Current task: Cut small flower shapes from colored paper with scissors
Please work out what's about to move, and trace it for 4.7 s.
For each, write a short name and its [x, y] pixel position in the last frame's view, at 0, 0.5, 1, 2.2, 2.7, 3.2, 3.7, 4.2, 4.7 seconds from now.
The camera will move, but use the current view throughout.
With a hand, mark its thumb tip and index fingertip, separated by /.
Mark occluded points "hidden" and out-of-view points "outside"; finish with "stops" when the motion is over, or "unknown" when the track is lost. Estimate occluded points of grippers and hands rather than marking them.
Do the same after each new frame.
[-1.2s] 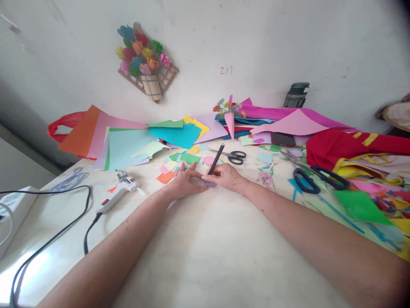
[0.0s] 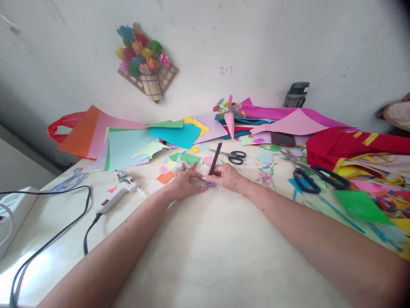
black pen: [215, 159] [216, 159] [215, 159] [225, 158] [227, 169] [227, 165] [249, 167] [244, 167] [250, 164]
purple paper flower cutout: [210, 183] [210, 183] hidden [211, 179] [211, 178] [205, 165] [233, 173] [233, 180] [233, 180]
purple paper circle: [211, 185] [211, 185] [211, 185] [211, 185] [211, 185] [211, 185] [213, 182] [210, 178] [205, 170]
right hand: [203, 179]/[207, 180] [203, 179]/[207, 180] [203, 179]/[207, 181] [210, 160]/[208, 161] [213, 160]/[208, 160] [212, 168]/[205, 164] [236, 168]/[232, 169] [241, 165]/[232, 156] [263, 169]/[259, 166]

